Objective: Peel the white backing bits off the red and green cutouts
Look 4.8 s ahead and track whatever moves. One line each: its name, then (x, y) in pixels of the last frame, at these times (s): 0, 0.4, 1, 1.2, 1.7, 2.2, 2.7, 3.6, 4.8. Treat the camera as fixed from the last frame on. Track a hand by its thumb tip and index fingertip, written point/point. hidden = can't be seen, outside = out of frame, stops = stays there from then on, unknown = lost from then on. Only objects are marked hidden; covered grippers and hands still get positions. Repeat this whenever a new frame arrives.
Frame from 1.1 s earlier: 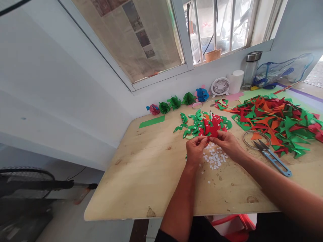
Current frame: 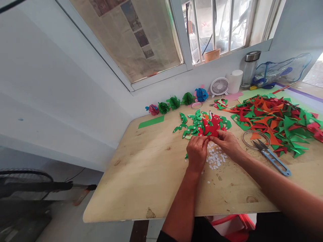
left hand: (208, 140)/(209, 138) (207, 140)/(209, 139) (205, 139)/(207, 140) (201, 140)/(204, 140) (207, 143)/(208, 147) (208, 140)/(206, 141) (205, 142)/(205, 142) (207, 140)/(208, 139) (208, 139)/(207, 137)

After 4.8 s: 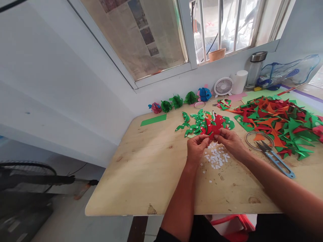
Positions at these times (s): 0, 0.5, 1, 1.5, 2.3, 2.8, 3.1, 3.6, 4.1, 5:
red paper cutout: (212, 132) (213, 133) (212, 132) (212, 134) (209, 137) (209, 139) (208, 141) (212, 142) (210, 141) (215, 135)
left hand: (211, 138)/(211, 137) (211, 140)/(210, 140) (208, 140)/(209, 138) (209, 139)/(210, 138) (207, 138)/(207, 136) (208, 139)/(208, 137) (209, 138)/(208, 138) (210, 140)/(213, 140) (209, 140)/(209, 137) (200, 142)/(200, 140)
right hand: (213, 136)/(216, 139) (213, 136)/(215, 139) (213, 137)/(215, 140) (213, 137)/(215, 141) (210, 142)/(213, 146) (210, 143)/(213, 147) (210, 147)/(210, 150) (211, 144)/(211, 148) (210, 143)/(213, 148) (217, 132)/(220, 137)

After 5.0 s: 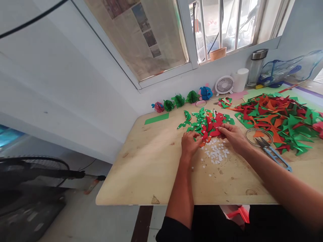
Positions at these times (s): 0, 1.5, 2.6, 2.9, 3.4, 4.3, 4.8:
red paper cutout: hidden (211, 127) (209, 138) stops
left hand: (200, 139)/(200, 136) (201, 140)/(204, 135) (212, 136)/(210, 131) stops
right hand: (216, 128)/(219, 133) (220, 126)/(220, 127) (211, 136)/(210, 139) stops

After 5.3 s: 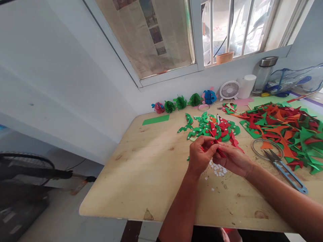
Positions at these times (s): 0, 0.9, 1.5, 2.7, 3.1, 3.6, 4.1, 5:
left hand: (219, 145)/(216, 142) (218, 145)/(215, 142) (217, 145)/(215, 142) (219, 146)/(218, 142) (217, 146)/(216, 142) (215, 144)/(213, 147) (214, 144)/(212, 147) (219, 147)/(217, 142)
right hand: (218, 146)/(217, 150) (216, 146)/(215, 149) (217, 145)/(215, 148) (219, 143)/(217, 142) (219, 143)/(216, 142) (216, 144)/(215, 147) (218, 141)/(215, 145) (220, 140)/(219, 142)

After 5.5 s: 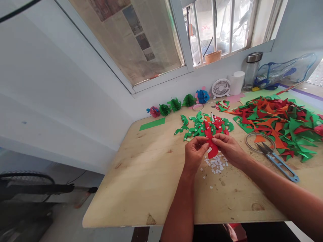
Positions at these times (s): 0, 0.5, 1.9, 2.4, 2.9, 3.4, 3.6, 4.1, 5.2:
red paper cutout: (211, 144) (210, 141) (210, 142) (210, 142) (210, 143) (209, 141) (207, 138) (206, 138) (210, 137)

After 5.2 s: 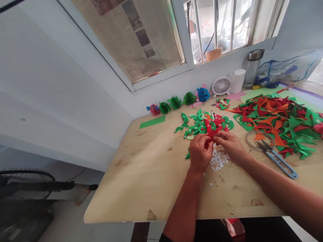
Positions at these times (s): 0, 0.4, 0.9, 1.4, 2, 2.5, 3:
red paper cutout: (210, 135) (210, 137) (209, 139) (207, 138) (210, 140) (206, 140) (203, 138)
blue-handled thread snips: (277, 159) (277, 159) (277, 159) (277, 161) (280, 155) (232, 147) (222, 145)
left hand: (212, 142)/(213, 141) (209, 140)/(208, 137) (208, 141)/(206, 141) (207, 139)/(203, 139) (209, 141)/(206, 140) (206, 140)/(203, 139) (202, 139)/(199, 138)
right hand: (212, 137)/(215, 139) (212, 139)/(214, 139) (213, 136)/(213, 136) (264, 146)/(263, 144) (277, 159)/(275, 151) (232, 138)/(225, 145) (219, 143)/(217, 147)

